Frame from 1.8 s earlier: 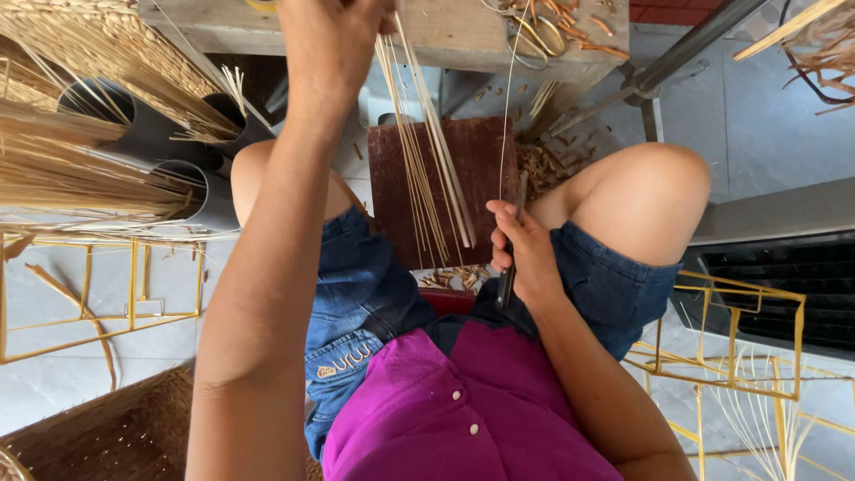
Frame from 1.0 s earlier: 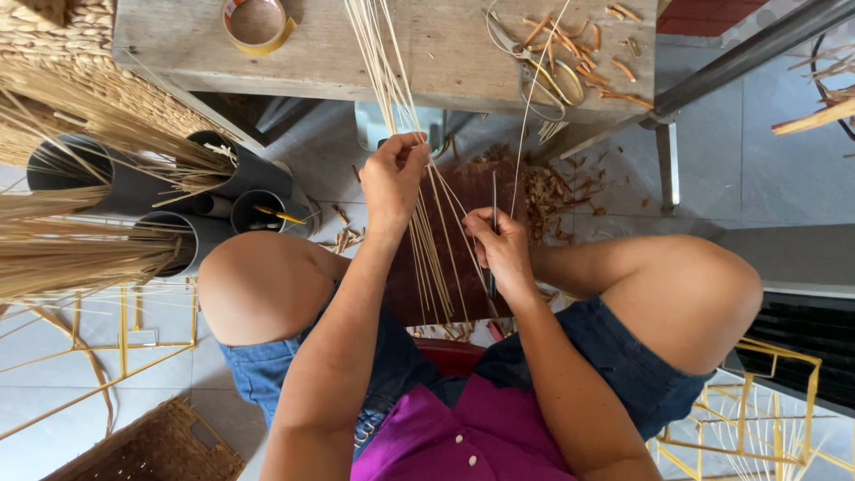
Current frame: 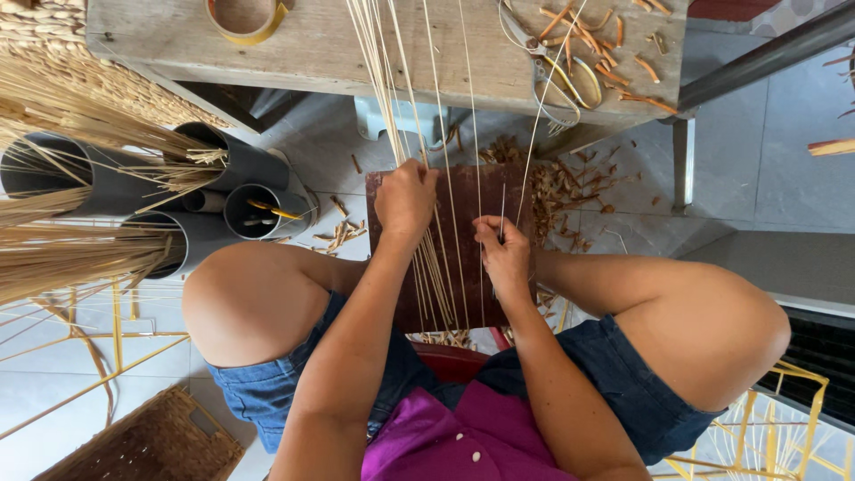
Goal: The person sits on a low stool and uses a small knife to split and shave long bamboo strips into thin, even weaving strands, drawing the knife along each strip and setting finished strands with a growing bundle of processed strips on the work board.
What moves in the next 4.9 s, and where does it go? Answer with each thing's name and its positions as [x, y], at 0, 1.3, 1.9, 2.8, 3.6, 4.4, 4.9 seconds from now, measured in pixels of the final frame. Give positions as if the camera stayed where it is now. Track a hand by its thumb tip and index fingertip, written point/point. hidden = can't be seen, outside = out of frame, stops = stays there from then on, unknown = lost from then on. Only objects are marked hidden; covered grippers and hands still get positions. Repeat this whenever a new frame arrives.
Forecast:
small knife with black handle: [502, 230] [734, 193] [661, 187] [647, 215] [653, 223] [744, 188] outside
long pale bamboo strip: [422, 147] [660, 190] [600, 158] [569, 165] [566, 169] [349, 153] [148, 82]
thin straight bamboo strand: [477, 160] [473, 123] stops
left hand: [434, 168]/[422, 171] [512, 291]/[532, 287] [533, 253]/[547, 241] [557, 196]/[561, 177] [551, 226]/[542, 189] [286, 144]/[275, 154] outside/[8, 149]
right hand: [478, 222]/[475, 219] [751, 162]/[705, 130] [611, 163]/[605, 164] [584, 195]/[588, 174] [572, 208]/[573, 211] [719, 152]/[712, 157] outside

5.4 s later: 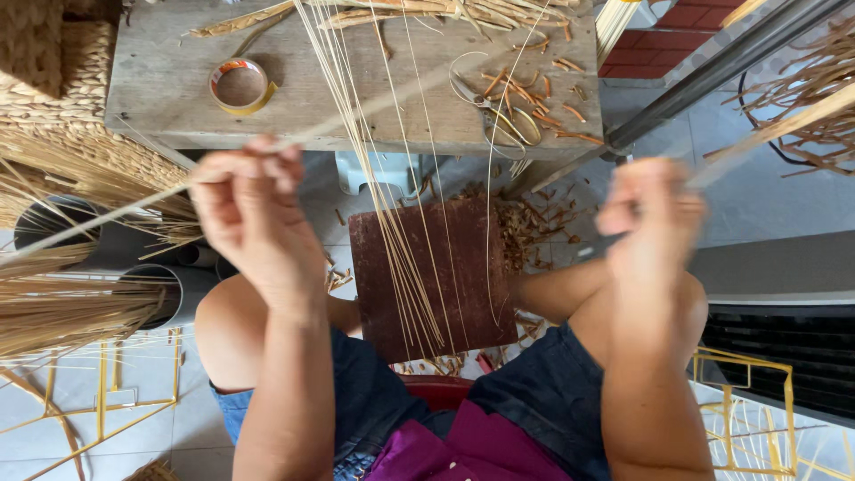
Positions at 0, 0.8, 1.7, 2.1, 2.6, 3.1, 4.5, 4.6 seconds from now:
small knife with black handle: [661, 200] [558, 187] [508, 206] [487, 214] [582, 203] [682, 202] [565, 226] [513, 228]
long pale bamboo strip: [240, 160] [503, 189] [510, 180] [517, 180] [549, 180] [514, 198] [506, 211] [511, 207]
left hand: [243, 169]/[243, 172] [391, 254]/[392, 236] [417, 226]/[421, 215] [446, 227]/[449, 210] [410, 236]/[415, 226] [384, 233]/[389, 225] [437, 246]/[448, 247] [440, 248]/[452, 251]
right hand: [646, 172]/[626, 186] [539, 167]/[523, 179] [508, 208]/[501, 167] [485, 221]/[483, 193] [576, 192]/[581, 163] [692, 176]/[701, 157] [562, 214]/[554, 164] [520, 236]/[507, 189]

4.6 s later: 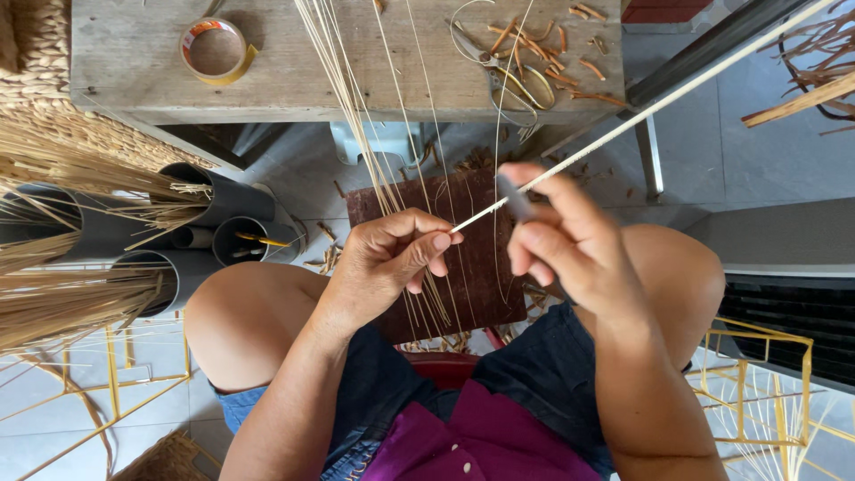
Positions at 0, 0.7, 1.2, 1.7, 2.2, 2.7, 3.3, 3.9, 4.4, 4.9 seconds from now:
small knife with black handle: [524, 216] [500, 236] [492, 247] [498, 253] [493, 260] [507, 252] [513, 240] [610, 211] [750, 182] [562, 209]
long pale bamboo strip: [521, 191] [541, 182] [534, 187] [539, 196] [544, 193] [544, 204] [543, 205] [589, 204] [528, 171] [546, 183]
left hand: [442, 238]/[455, 239] [453, 251]/[469, 264] [458, 244]/[473, 268] [468, 261]/[480, 280] [455, 259]/[469, 281] [465, 272]/[476, 294] [467, 270]/[476, 292] [454, 299]/[452, 319] [415, 270]/[425, 278] [444, 268]/[456, 269]
right hand: [531, 226]/[517, 171] [502, 249]/[490, 216] [496, 262]/[484, 230] [502, 267]/[491, 243] [499, 274]/[486, 243] [514, 262]/[506, 240] [522, 251]/[512, 228] [610, 201]/[601, 182] [765, 149]/[768, 109] [525, 198]/[519, 198]

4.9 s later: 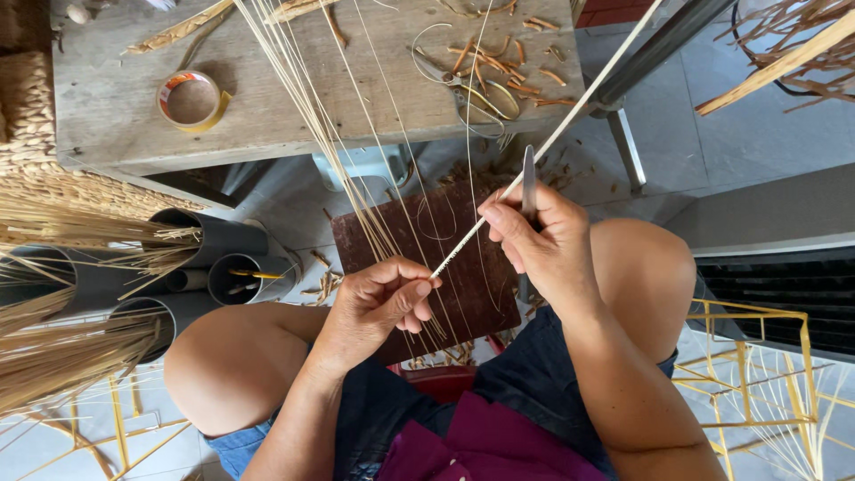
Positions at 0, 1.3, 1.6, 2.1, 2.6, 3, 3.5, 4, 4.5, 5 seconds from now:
small knife with black handle: [528, 214] [486, 204] [484, 227] [460, 230] [436, 238] [430, 149] [538, 55] [667, 12] [402, 223] [446, 115]
long pale bamboo strip: [508, 191] [370, 177] [366, 170] hidden hidden hidden hidden hidden hidden hidden
thin flexible bamboo strand: [469, 154] [466, 171] [451, 181] [383, 229] [381, 234] [393, 216] [403, 196] [364, 195] [378, 205] [392, 195]
left hand: [423, 283]/[436, 283] [382, 196]/[384, 192] [393, 199]/[392, 185] [374, 196]/[385, 182] [387, 237]/[396, 213] [390, 259]/[401, 239] [370, 274]/[384, 258] [314, 290]/[332, 280] [373, 253]/[385, 237] [375, 263]/[388, 249]
right hand: [491, 208]/[486, 209] [458, 186]/[455, 183] [450, 206]/[438, 209] [446, 230]/[433, 211] [438, 249]/[411, 198] [426, 159]/[404, 147] [511, 16]/[493, 2] outside [409, 220]/[370, 189] [451, 122]/[425, 103]

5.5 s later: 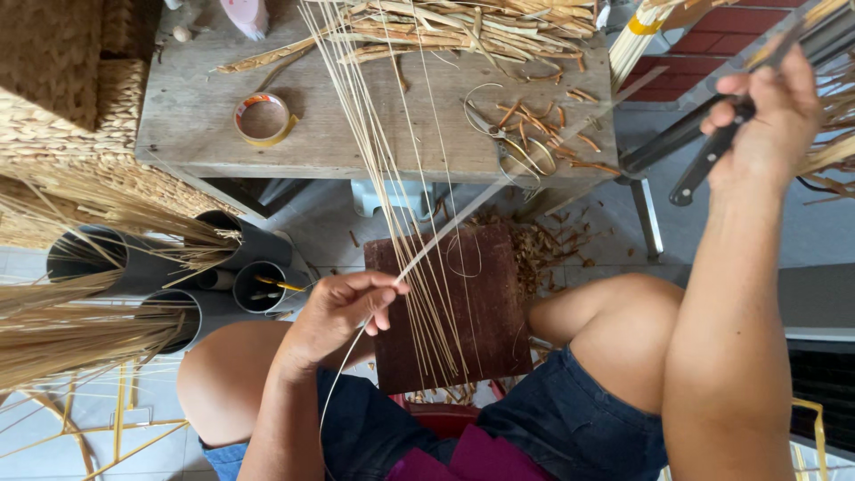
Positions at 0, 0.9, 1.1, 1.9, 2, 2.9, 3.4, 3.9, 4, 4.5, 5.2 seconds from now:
small knife with black handle: [737, 114] [473, 244] [496, 234] [512, 220] [529, 215] [730, 144] [455, 248] [576, 171] [604, 166] [745, 141] [462, 229]
thin flexible bamboo strand: [434, 240] [433, 217] [449, 201] [487, 176] [491, 178] [475, 165] [476, 182] [509, 169] [518, 168] [430, 162] [479, 170]
left hand: [389, 292]/[404, 289] [383, 235]/[386, 222] [417, 253]/[432, 237] [418, 264]/[435, 272] [417, 269]/[434, 277] [396, 259]/[413, 265] [425, 256]/[444, 257] [409, 268]/[425, 265] [406, 269]/[422, 266] [380, 254]/[396, 249] [419, 265]/[437, 262]
right hand: [755, 67]/[757, 40] [459, 239]/[435, 201] [478, 212]/[454, 188] [499, 213]/[487, 174] [516, 200]/[506, 162] [727, 102]/[743, 71] [460, 250]/[436, 223] [564, 156]/[551, 125] [592, 140]/[583, 110] [760, 91]/[770, 57] [465, 237]/[445, 213]

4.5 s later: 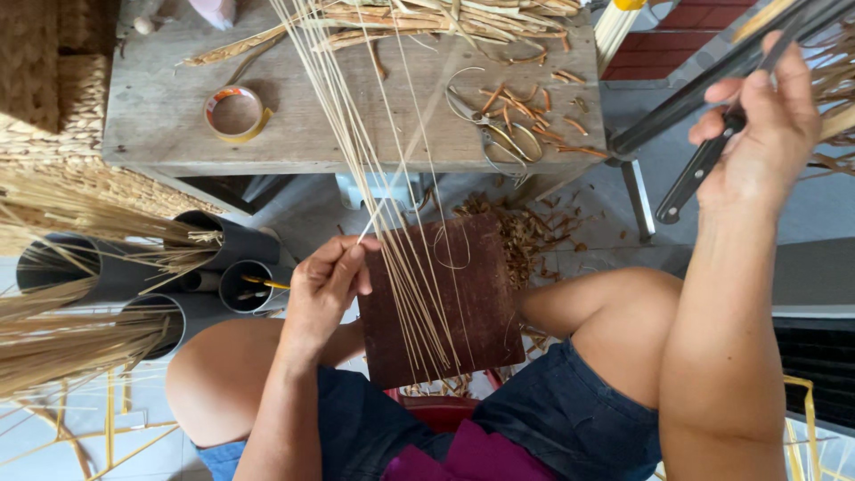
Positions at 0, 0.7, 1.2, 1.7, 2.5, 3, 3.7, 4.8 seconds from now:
small knife with black handle: [732, 120] [443, 223] [585, 146] [722, 103] [484, 214] [446, 215] [634, 131] [507, 236]
thin flexible bamboo strand: [407, 154] [458, 161] [484, 164] [521, 157] [378, 155] [450, 163] [509, 166] [279, 207]
left hand: [360, 251]/[377, 246] [400, 261]/[420, 258] [377, 262]/[400, 271] [349, 251]/[370, 258] [367, 250]/[388, 240] [400, 268]/[421, 269] [375, 276]/[396, 285] [328, 244]/[328, 224]
right hand: [747, 66]/[757, 30] [446, 231]/[425, 207] [570, 110]/[559, 88] [748, 62]/[754, 42] [481, 208]/[454, 176] [446, 222]/[426, 199] [628, 95]/[624, 70] [495, 210]/[467, 199]

